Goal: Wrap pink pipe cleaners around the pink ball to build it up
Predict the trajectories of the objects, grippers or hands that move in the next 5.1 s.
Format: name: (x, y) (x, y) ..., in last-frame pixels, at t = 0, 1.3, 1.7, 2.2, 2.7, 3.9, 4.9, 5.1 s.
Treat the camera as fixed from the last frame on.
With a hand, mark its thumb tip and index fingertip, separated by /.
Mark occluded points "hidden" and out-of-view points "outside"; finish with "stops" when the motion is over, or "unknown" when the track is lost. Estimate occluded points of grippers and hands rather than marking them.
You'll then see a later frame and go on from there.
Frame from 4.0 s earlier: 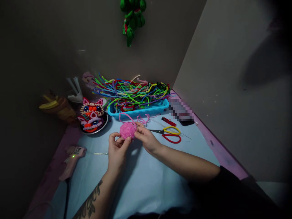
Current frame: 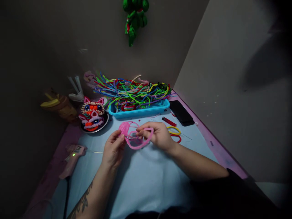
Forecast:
pink pipe cleaner ball with trailing strand: (125, 129) (121, 128) (117, 127) (119, 128) (125, 129) (129, 130) (122, 128) (123, 126)
left hand: (125, 136)/(120, 132) (121, 133)/(115, 131) (117, 132)/(111, 131) (120, 133)/(114, 131) (127, 135)/(122, 133) (130, 137)/(125, 133) (123, 133)/(119, 129) (123, 134)/(119, 126)
right hand: (137, 133)/(136, 133) (133, 135)/(131, 131) (135, 139)/(137, 134) (139, 208)/(144, 210) (133, 136)/(131, 135) (132, 138)/(131, 137) (157, 114)/(153, 115) (138, 128)/(137, 119)

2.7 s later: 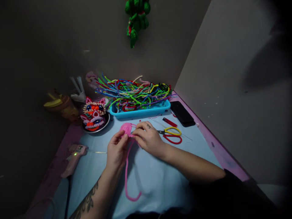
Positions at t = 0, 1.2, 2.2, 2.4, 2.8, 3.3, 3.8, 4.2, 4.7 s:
pink pipe cleaner ball with trailing strand: (126, 129) (130, 130) (123, 128) (124, 126) (129, 128) (132, 129) (133, 136) (129, 136) (127, 138)
left hand: (128, 135)/(123, 133) (131, 137)/(126, 133) (124, 133)/(120, 129) (124, 134)/(120, 126) (129, 137)/(126, 128) (131, 139)/(129, 132) (126, 135)/(126, 127) (131, 138)/(124, 128) (133, 141)/(123, 129)
right hand: (134, 136)/(131, 135) (133, 138)/(132, 137) (158, 114)/(154, 116) (139, 128)/(138, 120) (133, 133)/(133, 130) (137, 129)/(140, 134) (137, 130)/(140, 134) (137, 131)/(136, 130) (135, 137)/(135, 139)

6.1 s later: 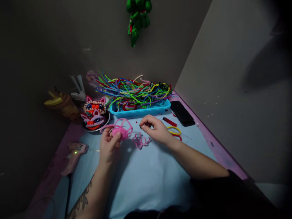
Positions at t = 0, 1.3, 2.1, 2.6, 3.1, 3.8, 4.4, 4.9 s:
pink pipe cleaner ball with trailing strand: (120, 133) (127, 137) (134, 143) (136, 126) (127, 131) (131, 132) (131, 126) (129, 132)
left hand: (121, 133)/(114, 127) (125, 134)/(122, 129) (137, 145)/(130, 134) (127, 133)/(123, 129) (128, 135)/(120, 124) (129, 134)/(122, 125) (126, 136)/(117, 126) (130, 137)/(125, 127)
right hand: (142, 128)/(139, 128) (149, 121)/(143, 121) (137, 138)/(140, 142) (142, 119)/(139, 123) (134, 128)/(135, 133) (135, 129)/(138, 132) (139, 126)/(140, 128) (135, 130)/(137, 133)

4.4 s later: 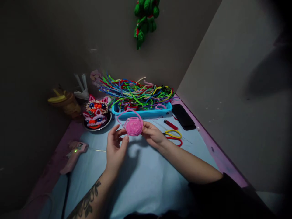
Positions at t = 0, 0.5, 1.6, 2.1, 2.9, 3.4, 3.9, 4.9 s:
pink pipe cleaner ball with trailing strand: (134, 127) (131, 133) stops
left hand: (128, 137)/(119, 126) (131, 138)/(127, 128) (132, 136)/(123, 127) (134, 137)/(126, 127) (134, 138)/(124, 126) (138, 140)/(124, 125) (133, 140)/(125, 125) (133, 139)/(130, 128)
right hand: (141, 128)/(141, 129) (137, 131)/(139, 135) (137, 131)/(138, 129) (137, 130)/(140, 133) (137, 131)/(140, 134) (136, 132)/(139, 135) (146, 122)/(145, 115) (149, 125)/(144, 127)

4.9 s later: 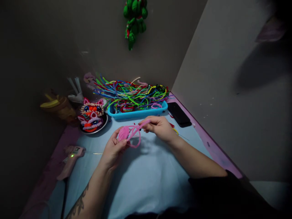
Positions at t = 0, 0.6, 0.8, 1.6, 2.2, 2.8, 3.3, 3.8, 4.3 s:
pink pipe cleaner ball with trailing strand: (124, 133) (123, 133) (125, 133) (121, 132) (119, 132) (127, 134) (128, 134) (127, 135) (132, 127)
left hand: (129, 140)/(125, 128) (128, 139)/(126, 128) (130, 140)/(127, 128) (127, 137)/(122, 128) (125, 135)/(117, 127) (127, 136)/(123, 129) (131, 140)/(123, 129) (133, 141)/(123, 129) (126, 136)/(116, 128)
right hand: (143, 124)/(139, 126) (142, 127)/(139, 130) (136, 131)/(135, 135) (134, 139)/(132, 135) (148, 138)/(141, 149) (135, 132)/(136, 133) (135, 132)/(135, 130) (134, 133)/(134, 132) (138, 126)/(139, 128)

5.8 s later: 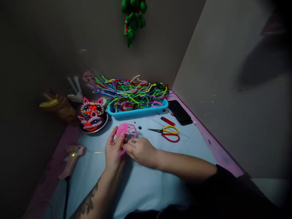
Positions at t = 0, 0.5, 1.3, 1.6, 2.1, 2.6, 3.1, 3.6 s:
pink pipe cleaner ball with trailing strand: (122, 130) (123, 131) (126, 131) (128, 131) (124, 131) (125, 130) (130, 131) (128, 128)
left hand: (125, 134)/(117, 128) (125, 134)/(117, 127) (129, 136)/(121, 128) (130, 136)/(123, 129) (127, 135)/(120, 128) (128, 135)/(120, 128) (131, 138)/(123, 129) (128, 136)/(119, 128)
right hand: (126, 152)/(123, 150) (134, 137)/(130, 137) (132, 133)/(132, 136) (132, 134)/(133, 137) (130, 138)/(130, 139) (131, 132)/(132, 129) (134, 131)/(134, 135) (133, 130)/(134, 134)

